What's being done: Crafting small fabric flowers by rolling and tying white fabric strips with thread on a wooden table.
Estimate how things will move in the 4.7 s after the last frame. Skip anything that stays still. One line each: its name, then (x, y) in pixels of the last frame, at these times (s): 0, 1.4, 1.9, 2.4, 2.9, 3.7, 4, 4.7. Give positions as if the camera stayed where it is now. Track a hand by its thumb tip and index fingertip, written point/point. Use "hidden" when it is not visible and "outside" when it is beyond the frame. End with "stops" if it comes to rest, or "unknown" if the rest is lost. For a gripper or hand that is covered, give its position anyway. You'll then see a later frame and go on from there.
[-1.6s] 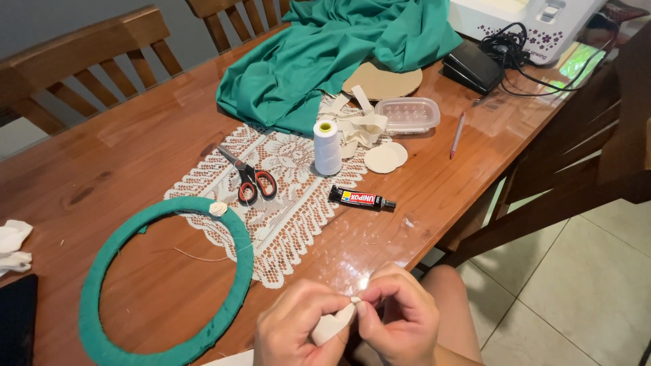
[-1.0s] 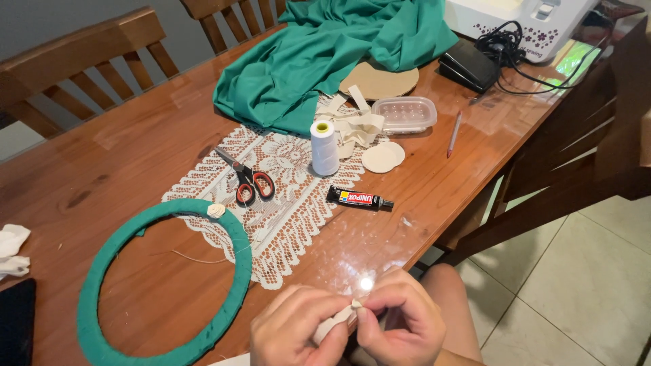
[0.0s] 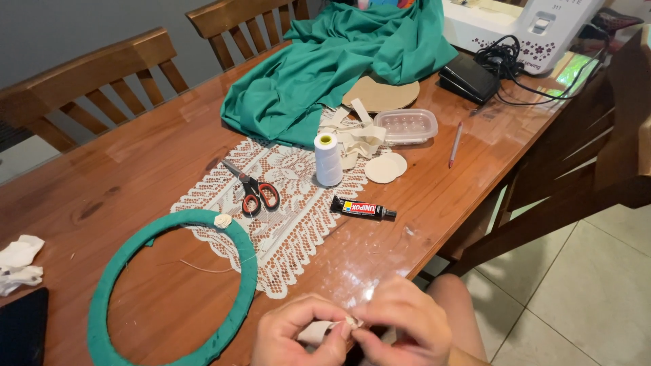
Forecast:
white fabric strip with rolled end: (331, 328) (352, 319) (350, 320) (339, 327) (341, 326) (356, 321) (361, 323) (366, 324)
left hand: (351, 321)/(349, 326) (359, 314)/(353, 326) (355, 320)/(351, 317) (351, 317)/(347, 321) (353, 327)/(351, 327) (326, 319)/(351, 318) (339, 316)/(354, 320) (360, 326)/(359, 328)
right hand: (354, 330)/(355, 311) (360, 312)/(368, 314) (358, 310)/(366, 311) (349, 331)/(354, 319) (359, 337)/(355, 315) (372, 316)/(379, 314) (374, 321)/(379, 322) (366, 320)/(374, 321)

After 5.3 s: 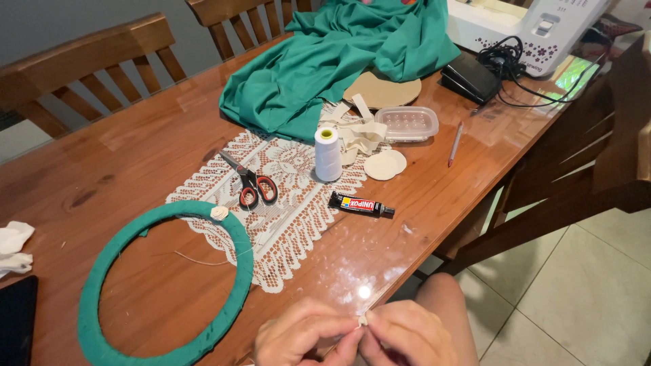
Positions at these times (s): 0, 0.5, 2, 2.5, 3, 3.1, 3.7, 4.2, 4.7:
white fabric strip with rolled end: (362, 320) (331, 335) (306, 325) (352, 355) (343, 354) (342, 353) outside (342, 356) outside
left hand: (364, 322)/(361, 325) (361, 331)/(355, 329) (118, 365)/(85, 323) (356, 352)/(348, 335) (324, 360)/(335, 344) (322, 357)/(334, 346) (343, 365)/outside outside/(331, 348) outside/(328, 356)
right hand: (357, 331)/(366, 317) (361, 337)/(361, 315) (403, 305)/(403, 305) (359, 348)/(368, 344) (351, 350)/(358, 345) (350, 350)/(356, 344) (341, 357)/(353, 357) (350, 356)/(360, 354) (344, 354)/(356, 352)

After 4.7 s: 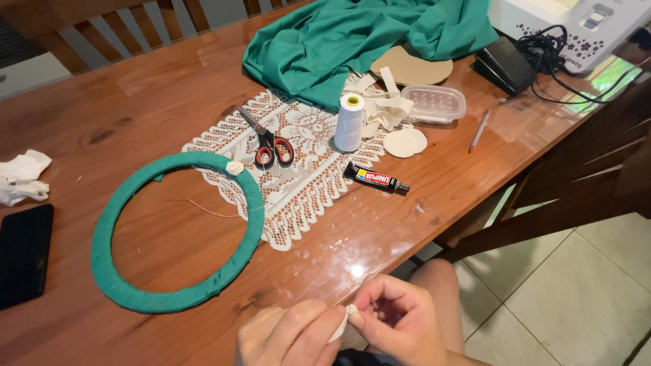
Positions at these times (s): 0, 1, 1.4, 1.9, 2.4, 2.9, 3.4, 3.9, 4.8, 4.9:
white fabric strip with rolled end: (343, 322) (336, 344) (327, 341) (334, 330) (347, 324) (345, 319) (327, 346) (336, 323) (328, 318) (329, 320)
left hand: (332, 322)/(341, 310) (347, 326)/(354, 329) (341, 321)/(346, 328) (330, 316)/(338, 314) (335, 316)/(342, 322) (339, 318)/(337, 326) (339, 326)/(329, 332) (337, 324)/(333, 314) (333, 318)/(328, 318) (335, 316)/(331, 318)
right hand: (350, 313)/(362, 314) (345, 317)/(354, 325) (335, 329)/(343, 316) (345, 335)/(341, 307) (344, 334)/(342, 314) (342, 329)/(342, 314) (341, 336)/(341, 321) (339, 327)/(335, 311) (340, 326)/(330, 309) (342, 323)/(333, 308)

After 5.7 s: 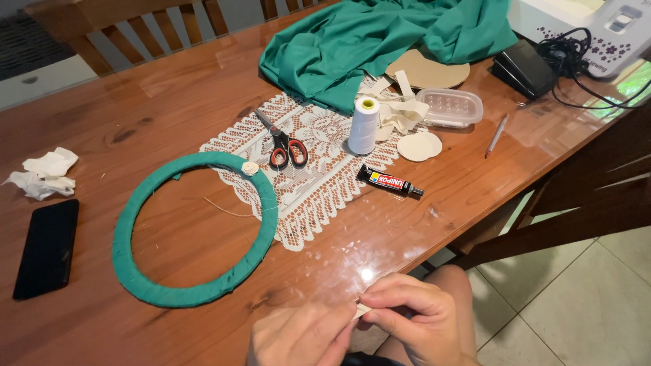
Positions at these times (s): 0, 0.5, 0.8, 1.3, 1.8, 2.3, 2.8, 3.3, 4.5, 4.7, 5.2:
white fabric strip with rolled end: (360, 311) (364, 307) (358, 313) (348, 307) (326, 314) (345, 308) (339, 308) (350, 304) (322, 345) (323, 341) (328, 330)
left hand: (352, 310)/(355, 308) (360, 316)/(358, 314) (354, 313)/(343, 315) (346, 312)/(341, 309) (346, 315)/(344, 309) (345, 307)/(338, 310) (334, 307)/(342, 305) (341, 307)/(344, 310) (337, 317)/(337, 320) (343, 318)/(337, 322) (340, 310)/(340, 315)
right hand: (365, 317)/(365, 304) (365, 314)/(366, 301) (358, 318)/(358, 305) (350, 317)/(355, 308) (350, 319)/(340, 299) (354, 309)/(345, 297) (355, 306)/(350, 294) (356, 310)/(351, 296) (350, 325)/(335, 307) (350, 323)/(342, 309) (352, 319)/(342, 302)

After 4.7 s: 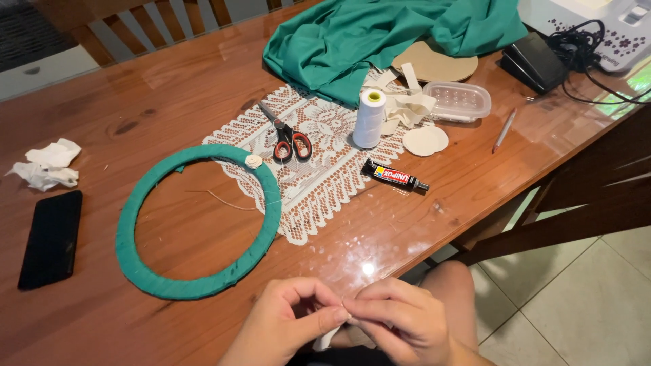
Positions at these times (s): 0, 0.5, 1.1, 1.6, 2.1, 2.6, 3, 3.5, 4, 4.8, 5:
white fabric strip with rolled end: (328, 336) (332, 325) (358, 299) (332, 318) (331, 319) (354, 308) (350, 312) (348, 316) (304, 319) (365, 309) (347, 335)
left hand: (347, 313)/(341, 317) (344, 305)/(344, 309) (349, 298)/(353, 298) (352, 310)/(355, 305) (353, 313)/(351, 314) (351, 313)/(345, 311) (347, 314)/(342, 312) (345, 311)/(353, 314) (241, 310)/(242, 282) (358, 314)/(359, 316) (358, 317)/(356, 317)
right hand: (354, 318)/(347, 304) (357, 314)/(347, 297) (364, 305)/(362, 292) (363, 308)/(359, 294) (364, 313)/(359, 298) (359, 316)/(356, 304) (352, 318)/(350, 303) (360, 320)/(357, 302) (373, 318)/(368, 301) (369, 318)/(367, 302) (368, 320)/(367, 305)

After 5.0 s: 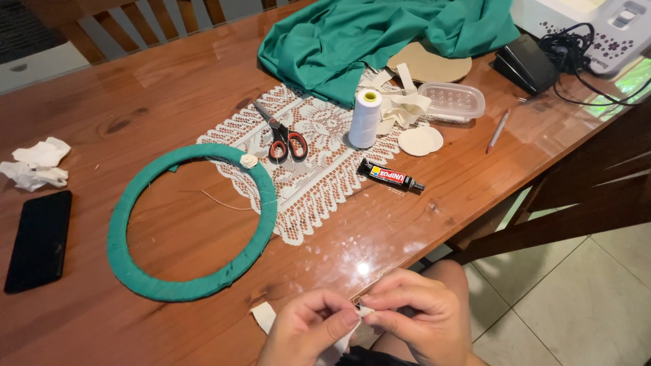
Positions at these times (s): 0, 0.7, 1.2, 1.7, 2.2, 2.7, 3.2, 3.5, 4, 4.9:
white fabric strip with rolled end: (346, 336) (337, 335) (343, 316) (354, 303) (340, 311) (349, 325) (348, 320) (343, 327) (341, 310) (365, 312)
left hand: (356, 317)/(354, 317) (346, 323)/(345, 319) (342, 311)/(345, 307) (344, 305)/(349, 306) (345, 313)/(346, 314) (348, 323)/(339, 334) (347, 324)/(338, 317) (345, 317)/(342, 323) (210, 323)/(228, 313) (361, 310)/(360, 310)
right hand: (366, 320)/(366, 305) (356, 324)/(346, 306) (355, 318)/(354, 304) (358, 310)/(356, 300) (360, 311)/(357, 302) (355, 325)/(351, 316) (352, 324)/(351, 312) (357, 326)/(347, 312) (408, 291)/(403, 280) (379, 306)/(372, 293)

